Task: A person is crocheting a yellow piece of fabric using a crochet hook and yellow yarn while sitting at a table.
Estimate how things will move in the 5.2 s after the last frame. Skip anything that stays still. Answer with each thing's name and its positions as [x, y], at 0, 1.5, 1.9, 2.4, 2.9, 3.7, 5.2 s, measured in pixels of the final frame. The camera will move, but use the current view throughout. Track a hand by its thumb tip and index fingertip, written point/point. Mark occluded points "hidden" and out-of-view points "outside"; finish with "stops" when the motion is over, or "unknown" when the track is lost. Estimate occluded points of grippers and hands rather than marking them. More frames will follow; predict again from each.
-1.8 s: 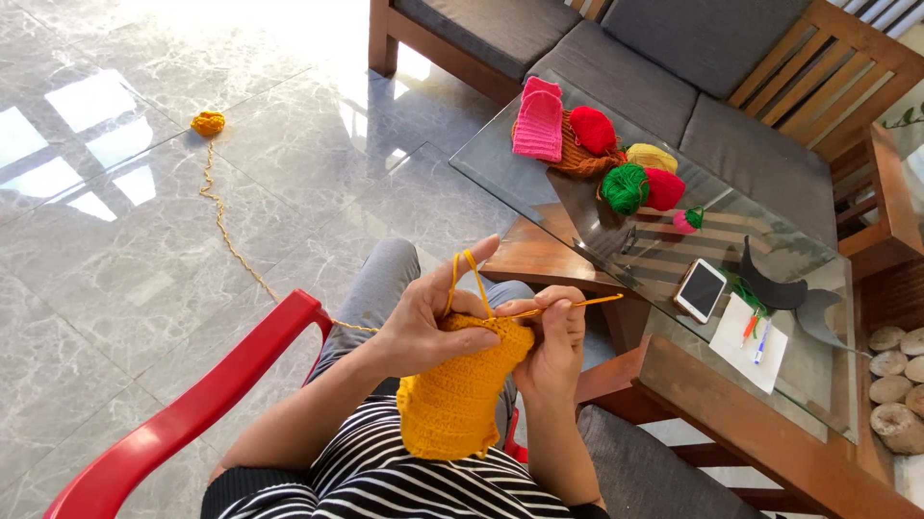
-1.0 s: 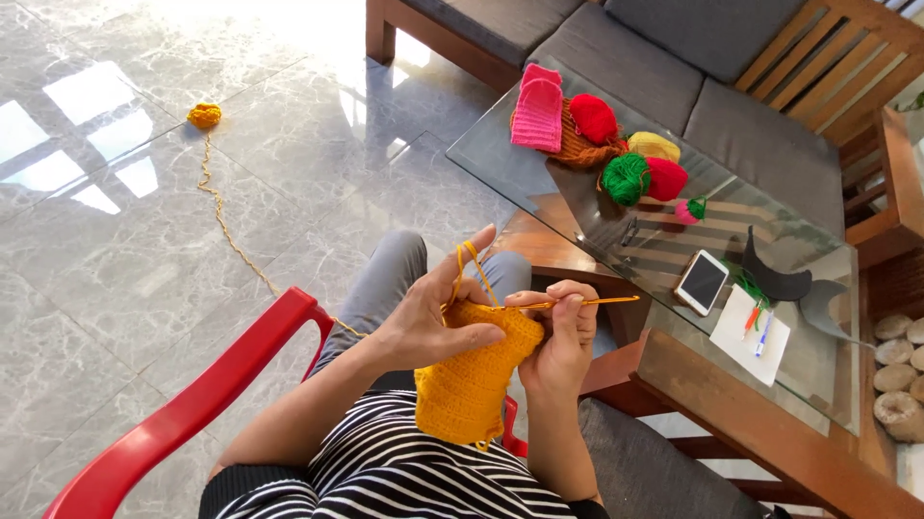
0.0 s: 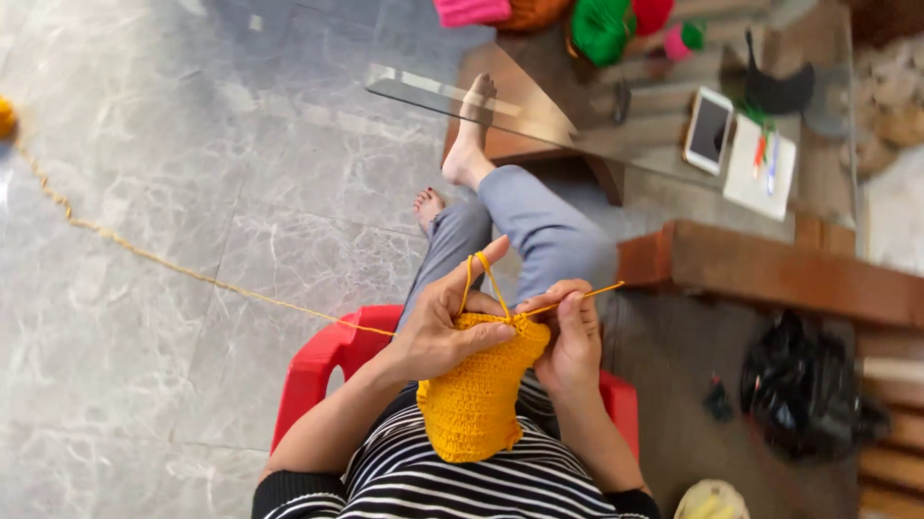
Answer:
yellow crocheted fabric: [475, 392] [509, 425] [512, 427] [506, 425] [494, 431] [492, 442] [457, 447]
orange crochet hook: [566, 300] [613, 335] [618, 346] [577, 419] [620, 374] [621, 377] [629, 388]
left hand: [509, 333]/[501, 241] [527, 363]/[526, 284] [535, 383]/[500, 273] [529, 357]/[495, 287] [533, 392]/[499, 262] [535, 397]/[533, 286] [505, 410]/[544, 326]
right hand: [580, 295]/[559, 296] [620, 333]/[596, 334] [620, 348]/[594, 347] [553, 383]/[545, 370] [616, 378]/[582, 366] [610, 379]/[582, 369] [628, 395]/[594, 386]

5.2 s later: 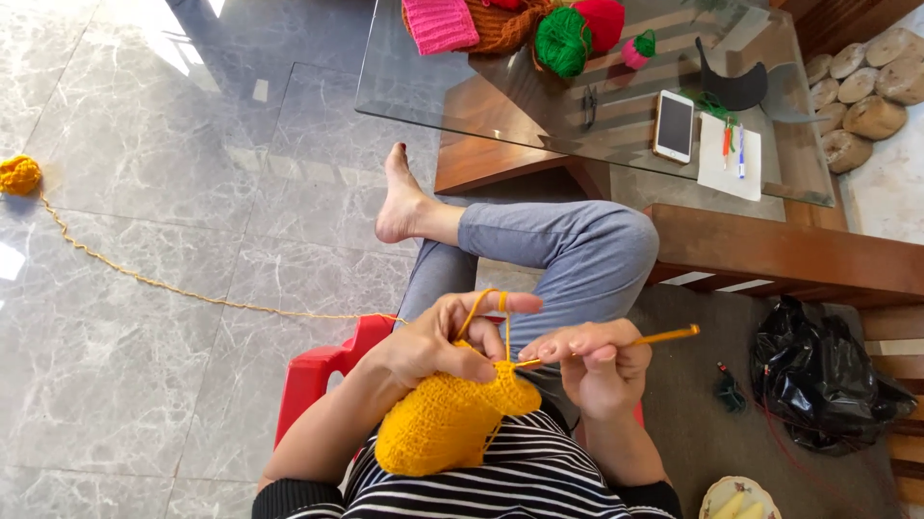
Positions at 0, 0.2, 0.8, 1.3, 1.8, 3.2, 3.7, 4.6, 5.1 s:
yellow crocheted fabric: [448, 415] [446, 414] [511, 357] [492, 377] [492, 380] [492, 389] [486, 373] [483, 394] [495, 379]
orange crochet hook: [609, 346] [593, 324] [583, 307] [574, 337] [604, 307] [613, 345] [557, 388] [596, 351] [546, 367]
left hand: [492, 377]/[527, 298] [494, 375]/[528, 302] [507, 337]/[502, 265] [517, 335]/[493, 241] [510, 337]/[498, 250] [512, 343]/[489, 245] [501, 326]/[491, 277] [516, 345]/[514, 279] [511, 333]/[506, 291]
right hand: [608, 352]/[576, 349] [598, 325]/[570, 332] [569, 300]/[551, 301] [563, 332]/[550, 322] [610, 307]/[584, 310] [611, 354]/[582, 343] [529, 355]/[526, 343] [588, 353]/[558, 343] [515, 335]/[513, 333]

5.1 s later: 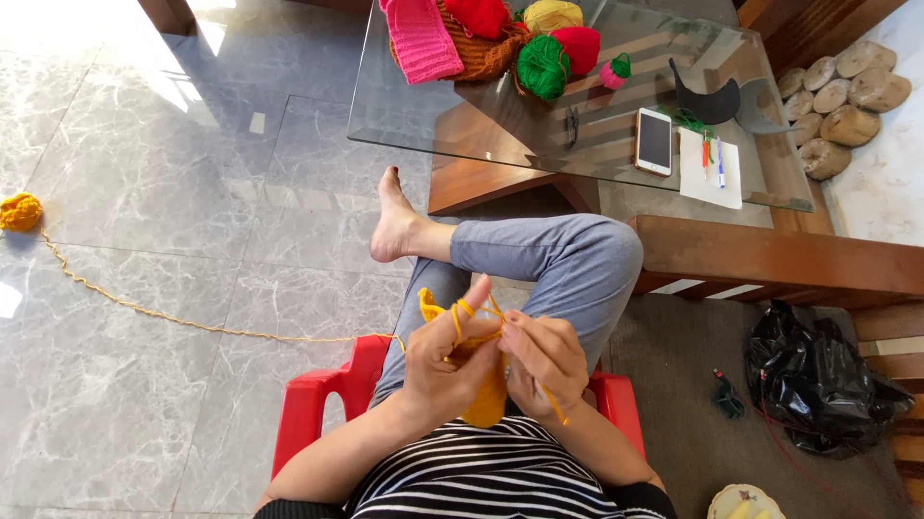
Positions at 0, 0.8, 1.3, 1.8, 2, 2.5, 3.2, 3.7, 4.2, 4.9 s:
yellow crocheted fabric: [485, 386] [467, 396] [472, 396] [485, 385] [488, 393] [487, 403] [474, 388] [466, 394] [464, 397] [438, 418]
orange crochet hook: [534, 372] [584, 331] [568, 345] [574, 357] [580, 363] [522, 336] [559, 348] [555, 338] [586, 349] [577, 332]
left hand: [499, 341]/[492, 300] [490, 343]/[498, 296] [505, 346]/[487, 264] [503, 393]/[456, 246] [491, 346]/[477, 249] [477, 417]/[472, 262] [495, 334]/[447, 243] [498, 350]/[471, 251] [499, 350]/[490, 265] [480, 368]/[505, 310]
right hand: [503, 343]/[500, 341] [580, 329]/[562, 335] [548, 339]/[532, 335] [565, 360]/[550, 352] [576, 364]/[560, 355] [524, 335]/[505, 338] [525, 325]/[516, 316] [537, 331]/[523, 326] [571, 348]/[554, 337] [581, 334]/[558, 335]

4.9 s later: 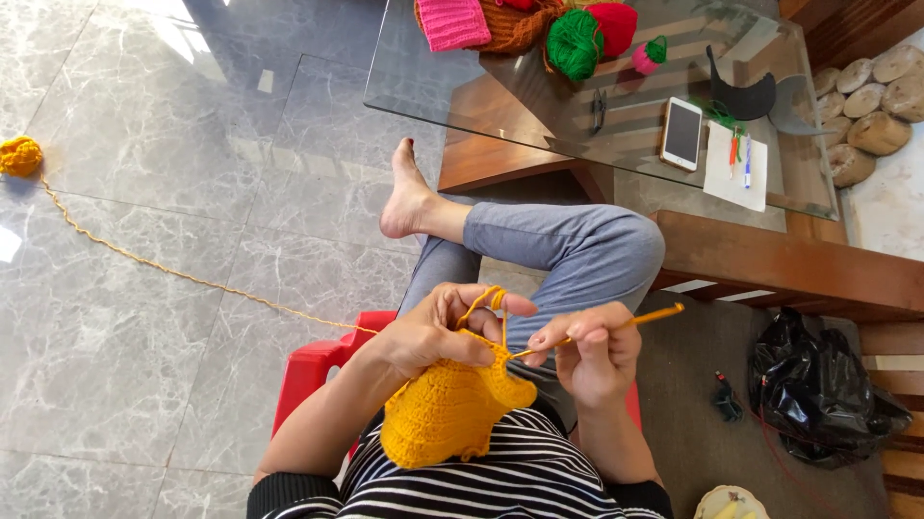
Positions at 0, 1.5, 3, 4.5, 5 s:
yellow crocheted fabric: [448, 407] [489, 362] [494, 384] [497, 362] [470, 397]
orange crochet hook: [598, 332] [549, 347] [603, 322] [570, 373] [577, 373]
left hand: [494, 360]/[524, 302] [509, 323]/[511, 294] [511, 333]/[514, 264] [502, 311]/[503, 263] [512, 345]/[513, 259]
right hand: [603, 334]/[577, 332] [529, 323]/[524, 318] [614, 323]/[590, 317] [537, 347]/[536, 336] [551, 361]/[545, 349]

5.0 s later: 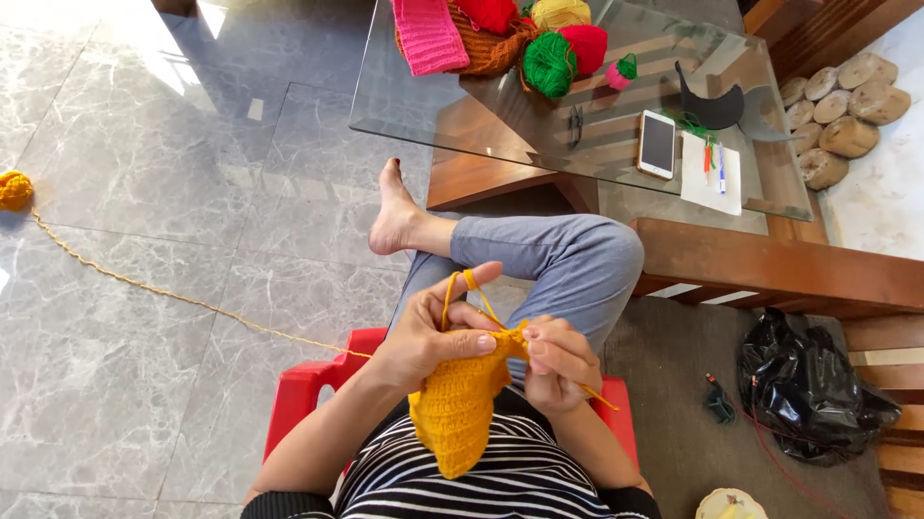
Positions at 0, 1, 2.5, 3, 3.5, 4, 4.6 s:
yellow crocheted fabric: [459, 404] [474, 389] [459, 408] [467, 393] [458, 403] [469, 406] [478, 387]
orange crochet hook: [563, 375] [578, 344] [555, 371] [591, 355] [583, 333] [568, 348] [555, 363]
left hand: [498, 350]/[496, 267] [494, 326]/[498, 316] [505, 358]/[476, 253] [497, 345]/[486, 261] [490, 355]/[508, 288] [511, 357]/[500, 272] [511, 346]/[488, 261]
right hand: [537, 364]/[531, 353] [583, 342]/[566, 343] [523, 353]/[517, 346] [586, 352]/[569, 346] [585, 332]/[568, 335] [548, 339]/[535, 334] [525, 341]/[522, 332]

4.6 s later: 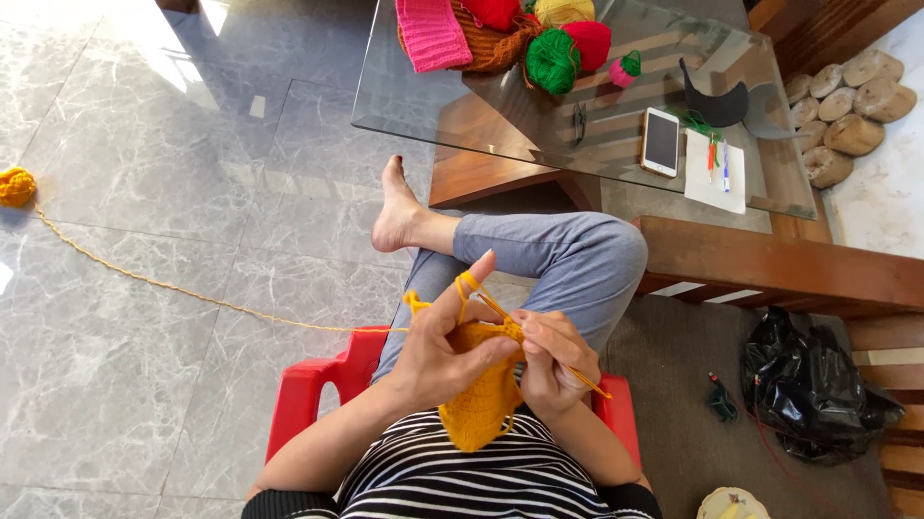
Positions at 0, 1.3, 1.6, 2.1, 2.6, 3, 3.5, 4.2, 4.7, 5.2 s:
yellow crocheted fabric: [479, 386] [468, 403] [463, 402] [449, 409] [456, 405] [460, 405] [469, 401] [457, 417] [441, 424] [469, 395]
orange crochet hook: [557, 362] [559, 327] [571, 325] [588, 332] [586, 367] [591, 368] [569, 373] [579, 399] [592, 385] [556, 333]
left hand: [513, 345]/[490, 260] [504, 345]/[477, 241] [501, 349]/[474, 239] [487, 353]/[490, 260] [497, 343]/[482, 251] [491, 339]/[485, 255] [497, 339]/[460, 241] [487, 346]/[487, 267] [482, 366]/[509, 303] [504, 348]/[489, 262]
right hand: [527, 339]/[524, 331] [555, 321]/[540, 316] [575, 322]/[555, 319] [596, 332]/[576, 329] [567, 361]/[561, 347] [571, 362]/[563, 349] [566, 376]/[553, 355] [564, 392]/[554, 373] [583, 389]/[563, 375] [556, 332]/[535, 329]

